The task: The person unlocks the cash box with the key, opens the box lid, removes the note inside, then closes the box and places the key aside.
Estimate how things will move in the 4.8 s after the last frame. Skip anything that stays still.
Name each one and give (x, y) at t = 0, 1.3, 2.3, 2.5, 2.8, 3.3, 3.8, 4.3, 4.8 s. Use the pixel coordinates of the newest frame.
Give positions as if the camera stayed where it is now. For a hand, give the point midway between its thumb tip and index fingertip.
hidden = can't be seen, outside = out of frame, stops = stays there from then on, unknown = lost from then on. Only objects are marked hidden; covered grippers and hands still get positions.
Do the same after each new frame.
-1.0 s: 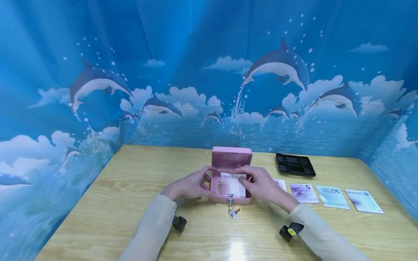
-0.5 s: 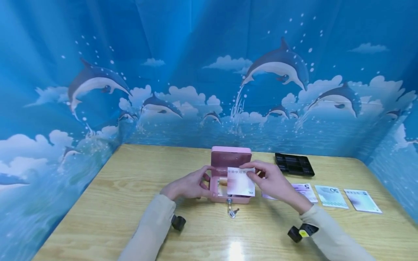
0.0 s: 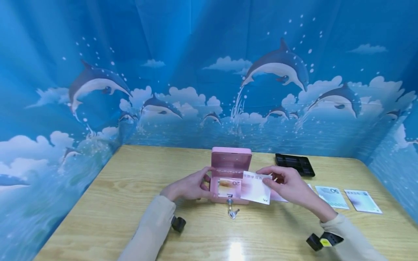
pale pink and white folded banknote: (256, 188) (282, 216) (280, 219) (280, 219) (279, 219) (280, 218) (276, 218) stops
right hand: (259, 177) (279, 204) (277, 210) (277, 210) (277, 210) (277, 207) (273, 197) (261, 188) (249, 183)

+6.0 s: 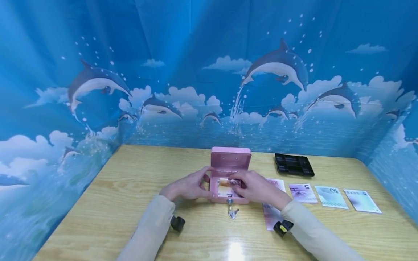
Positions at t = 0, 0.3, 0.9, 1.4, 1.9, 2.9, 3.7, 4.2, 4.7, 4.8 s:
orange-brown 20 banknote: (227, 188) (227, 187) (228, 187) (230, 187) (233, 185) (245, 182) (260, 187) (270, 191) (286, 195) (290, 197)
right hand: (229, 185) (228, 185) (230, 184) (230, 184) (233, 179) (245, 175) (261, 179) (271, 182) (286, 185) (290, 186)

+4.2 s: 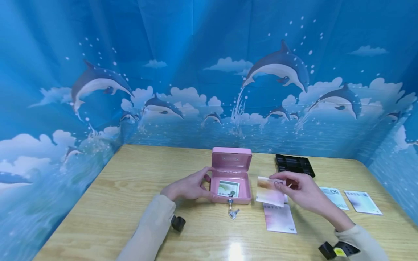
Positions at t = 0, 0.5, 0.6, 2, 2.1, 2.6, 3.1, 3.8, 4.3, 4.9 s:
orange-brown 20 banknote: (270, 191) (287, 195) (291, 197) (316, 219) (317, 220) (318, 224) (316, 222) (315, 221) (315, 222) (312, 216)
right hand: (272, 182) (287, 185) (291, 187) (314, 208) (314, 210) (312, 215) (311, 214) (310, 215) (311, 213) (297, 195)

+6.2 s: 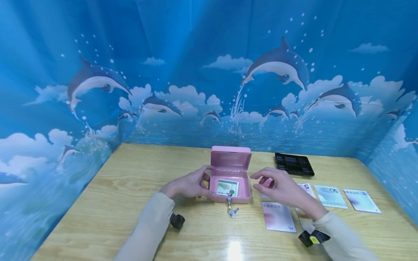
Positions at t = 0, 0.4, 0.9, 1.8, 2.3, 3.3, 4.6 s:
green folded banknote: (227, 187) (227, 187) (227, 187) (228, 189) (230, 188) (235, 185) (277, 189)
right hand: (253, 183) (243, 182) (236, 181) (228, 185) (232, 185) (235, 178) (278, 180)

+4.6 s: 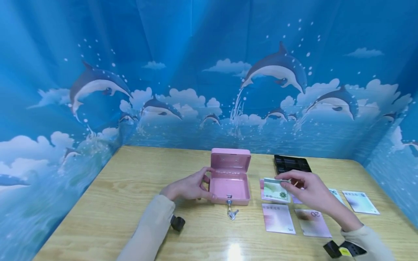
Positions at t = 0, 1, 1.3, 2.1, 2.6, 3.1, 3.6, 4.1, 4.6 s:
green folded banknote: (276, 190) (313, 200) (322, 203) (343, 217) (343, 221) (341, 222) (342, 225) stops
right hand: (278, 181) (314, 190) (321, 193) (340, 204) (340, 210) (338, 213) (339, 214) (334, 197) (315, 177)

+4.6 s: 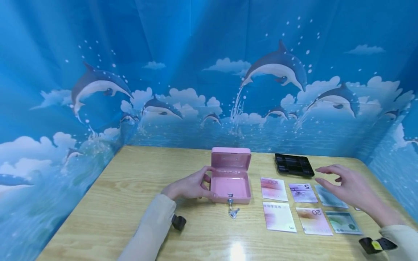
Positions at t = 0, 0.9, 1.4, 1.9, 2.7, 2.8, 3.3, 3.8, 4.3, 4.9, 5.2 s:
black plastic coin tray: (295, 165) (295, 165) (295, 165) (294, 164) (295, 166) (294, 166) (290, 167) (286, 169) (275, 176) (258, 182) (249, 182)
right hand: (316, 176) (298, 165) (293, 165) (291, 166) (291, 169) (292, 169) (288, 169) (286, 172) (276, 180) (257, 187) (248, 186)

